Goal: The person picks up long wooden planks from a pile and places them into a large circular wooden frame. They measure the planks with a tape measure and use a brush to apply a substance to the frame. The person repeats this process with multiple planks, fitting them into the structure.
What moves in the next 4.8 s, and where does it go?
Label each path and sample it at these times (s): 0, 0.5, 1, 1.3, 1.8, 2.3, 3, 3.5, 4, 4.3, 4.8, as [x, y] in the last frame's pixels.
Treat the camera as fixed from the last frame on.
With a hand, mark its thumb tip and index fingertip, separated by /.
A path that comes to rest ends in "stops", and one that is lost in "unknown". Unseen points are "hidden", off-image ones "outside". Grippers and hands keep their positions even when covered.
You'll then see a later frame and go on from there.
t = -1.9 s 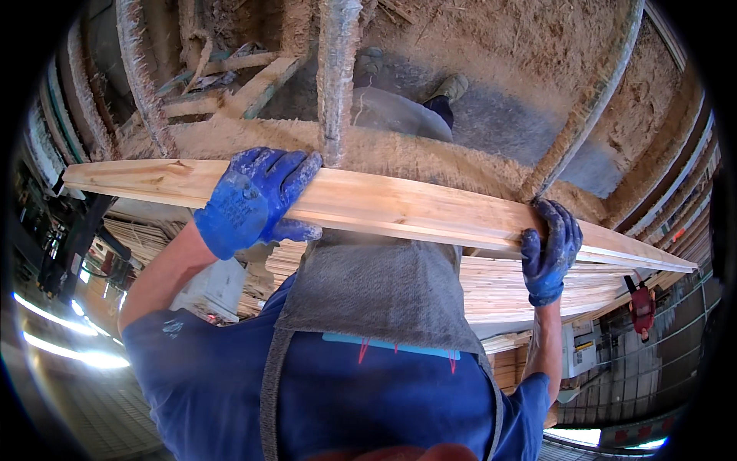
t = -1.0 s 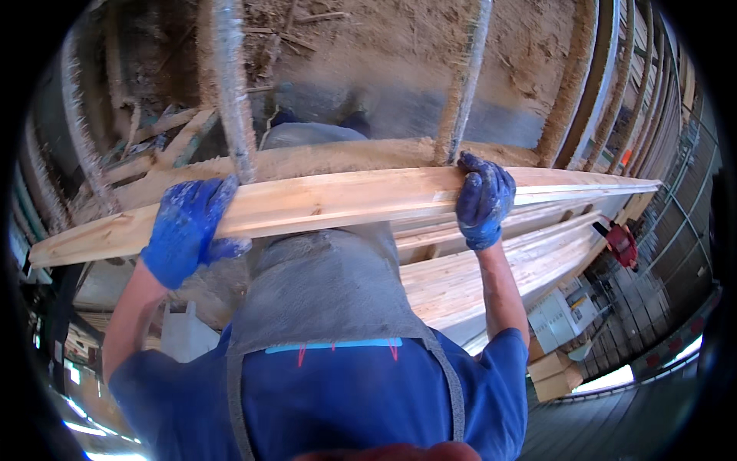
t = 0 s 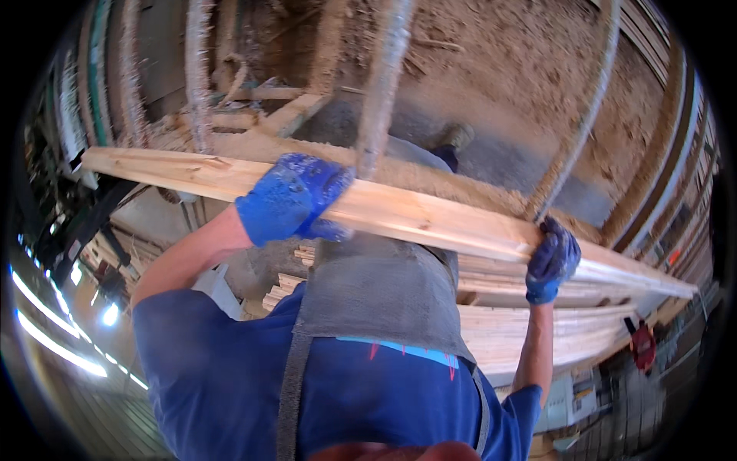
long wooden plank: [426, 211] [441, 170] [434, 120] [470, 144] [575, 150] [401, 31] [288, 39] [327, 90] [390, 78] stops
long wooden plank: [420, 233] [401, 215] [387, 203] [485, 209] [260, 182] stops
orange tape measure: hidden hidden hidden hidden hidden hidden hidden [90, 128] [86, 142] [135, 148] [212, 180]
left hand: [342, 236]/[351, 174] [357, 230]/[358, 170] [300, 195]/[283, 163] [265, 161]/[263, 154] [292, 68]/[272, 79] [170, 193]/[163, 173] [67, 157]/[68, 159] [89, 130]/[89, 129] [95, 158]/[78, 122] [143, 174]/[107, 137] [202, 164]/[211, 165]
right hand: [552, 233]/[549, 222] [556, 230]/[549, 220] [543, 220]/[541, 210] [540, 225]/[539, 228] [504, 176]/[539, 160] [520, 127]/[534, 111] [162, 119]/[144, 98] [170, 128]/[155, 101] [122, 118]/[131, 86] [137, 154]/[149, 120] [211, 189]/[208, 169]

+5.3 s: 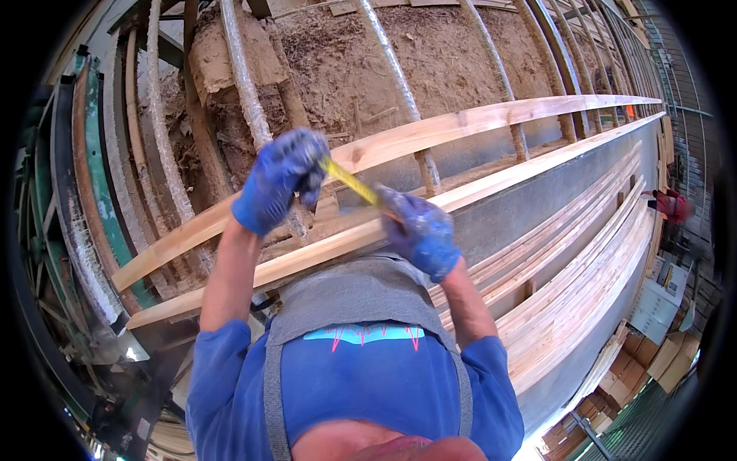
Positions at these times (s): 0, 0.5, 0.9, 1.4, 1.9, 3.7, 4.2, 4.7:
long wooden plank: [397, 142] [392, 117] [384, 115] [384, 119] [384, 118] [434, 77] [475, 50] [444, 55]
orange tape measure: [391, 211] [403, 192] [391, 180] [392, 185] [391, 185] [365, 157] [341, 122] [378, 124]
left hand: [329, 143]/[330, 159] [337, 143]/[338, 88] [340, 125]/[351, 77] [337, 125]/[353, 83] [342, 121]/[357, 80] [334, 114]/[347, 76] [318, 99]/[330, 67] [323, 111]/[323, 70]
right hand: [388, 214]/[385, 189] [395, 190]/[398, 180] [383, 175]/[385, 165] [382, 183]/[384, 170] [380, 183]/[378, 173] [358, 161]/[360, 155] [338, 135]/[341, 130] [377, 127]/[378, 123]

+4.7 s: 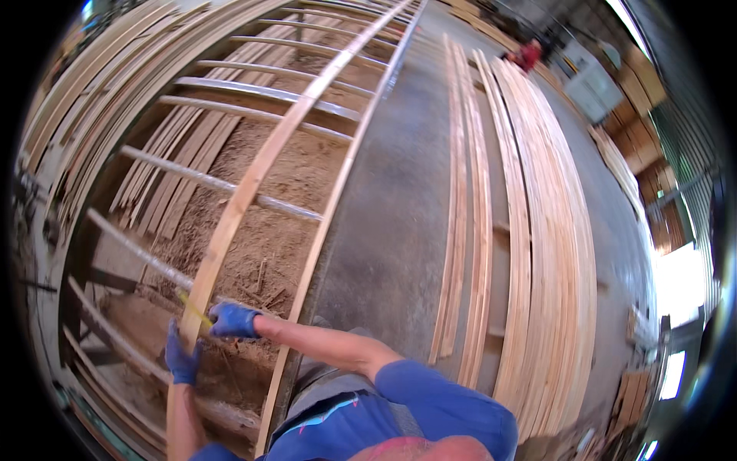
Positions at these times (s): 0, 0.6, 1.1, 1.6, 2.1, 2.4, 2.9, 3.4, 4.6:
long wooden plank: [240, 202] [248, 190] [257, 189] [254, 199] [269, 173] [273, 161] [259, 151] [192, 145] [189, 136]
long wooden plank: [320, 236] [320, 236] [320, 236] [320, 236] [320, 236] [320, 236] [320, 236] [320, 236] [333, 221]
orange tape measure: [218, 324] [238, 301] [263, 154] [172, 111] [296, 161] [290, 158] [272, 151] [254, 154] [384, 269]
left hand: [199, 337]/[174, 315] [196, 330]/[185, 326] [204, 331]/[184, 327] [209, 338]/[189, 337] [206, 352]/[184, 348] [202, 364]/[182, 360] [199, 360]/[179, 355] [114, 298]/[106, 299] [318, 302]/[302, 293]
right hand: [216, 328]/[219, 321] [226, 290]/[218, 277] [245, 134]/[241, 124] [164, 109]/[156, 108] [284, 132]/[285, 148] [276, 133]/[278, 150] [260, 128]/[260, 139] [236, 145]/[234, 152] [386, 277]/[362, 277]

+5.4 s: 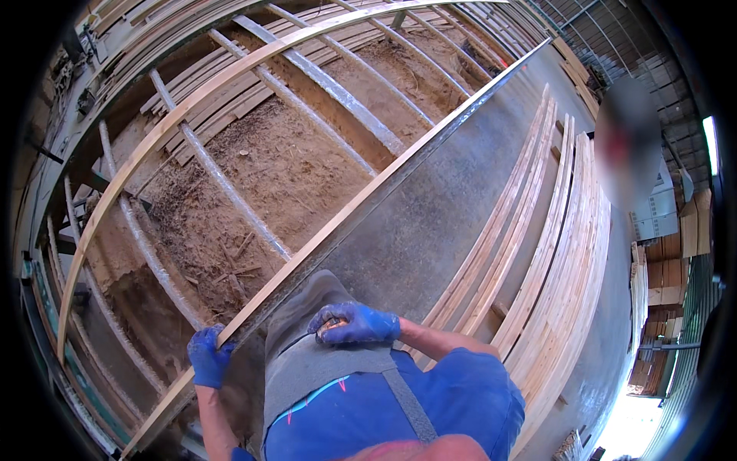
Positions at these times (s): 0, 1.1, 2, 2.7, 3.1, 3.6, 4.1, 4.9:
long wooden plank: [305, 254] [208, 360] [232, 328] [232, 315] [237, 299] [235, 292] stops
orange tape measure: [332, 327] [237, 372] [287, 350] [243, 406] [268, 371] [220, 324] [230, 365] [218, 367]
left hand: [231, 341]/[223, 329] outside/[194, 440] [223, 358]/[212, 352] [213, 352]/[206, 347] [203, 340]/[196, 342] [196, 324]/[210, 321] [218, 352]/[222, 358] [209, 358]/[211, 361]
right hand: [324, 337]/[314, 328] [226, 380]/[223, 366] [278, 342]/[270, 339] [241, 414]/[235, 389] [262, 378]/[260, 358] [222, 333]/[205, 297] [229, 370]/[217, 334] [217, 375]/[209, 345]

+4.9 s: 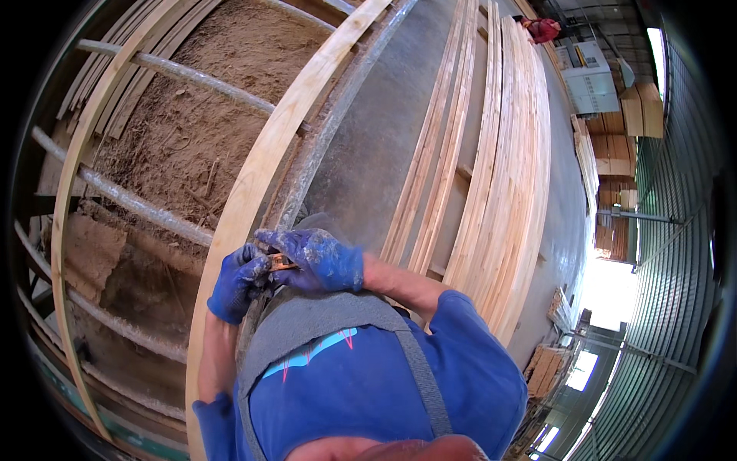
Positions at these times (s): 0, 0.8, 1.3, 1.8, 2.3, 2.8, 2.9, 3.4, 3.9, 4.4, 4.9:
long wooden plank: [259, 167] [251, 201] [239, 214] [232, 213] [229, 213] [228, 209] [227, 210] [226, 212] [225, 211] [229, 217] [225, 232]
orange tape measure: [280, 263] [329, 246] [311, 233] [311, 228] [310, 228] [311, 228] [311, 228] [309, 228] [310, 227] [313, 229] [315, 222]
left hand: [265, 256]/[264, 264] [244, 261]/[209, 226] [240, 262]/[206, 226] [232, 263]/[202, 228] [231, 263]/[200, 227] [231, 263]/[200, 228] [231, 263]/[200, 228] [232, 263]/[201, 228] [233, 263]/[202, 228] [237, 263]/[205, 228] [241, 257]/[207, 230]
right hand: [282, 273]/[264, 236] [322, 251]/[320, 241] [303, 244]/[305, 234] [302, 240]/[300, 230] [302, 238]/[299, 234] [303, 239]/[302, 238] [303, 239]/[301, 238] [302, 238]/[301, 239] [304, 239]/[299, 238] [306, 239]/[305, 240] [312, 233]/[310, 229]

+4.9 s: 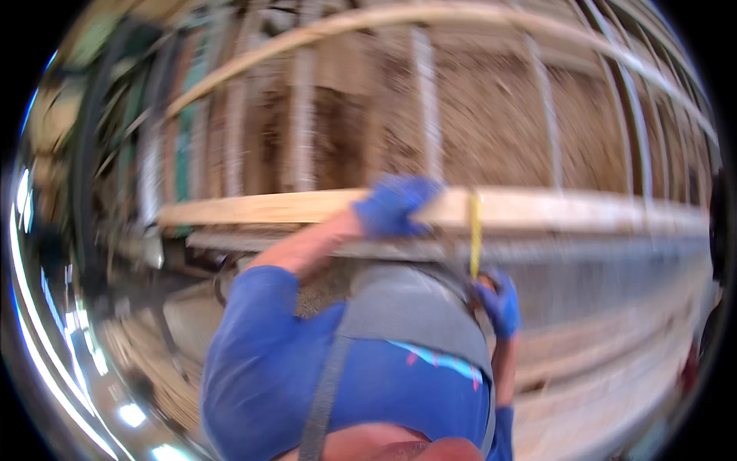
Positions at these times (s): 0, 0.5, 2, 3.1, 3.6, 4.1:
long wooden plank: [455, 207] [458, 238] [247, 251] outside hidden hidden
orange tape measure: [484, 286] [503, 276] hidden hidden hidden hidden
left hand: [429, 230]/[443, 188] [443, 241]/[434, 223] [134, 228]/[136, 226] outside [388, 378]/[404, 372] [406, 347]/[419, 342]
right hand: [475, 288]/[475, 284] [492, 274]/[492, 263] [241, 251]/[246, 233] [362, 374]/[360, 370] [348, 382]/[346, 377] [425, 351]/[430, 363]

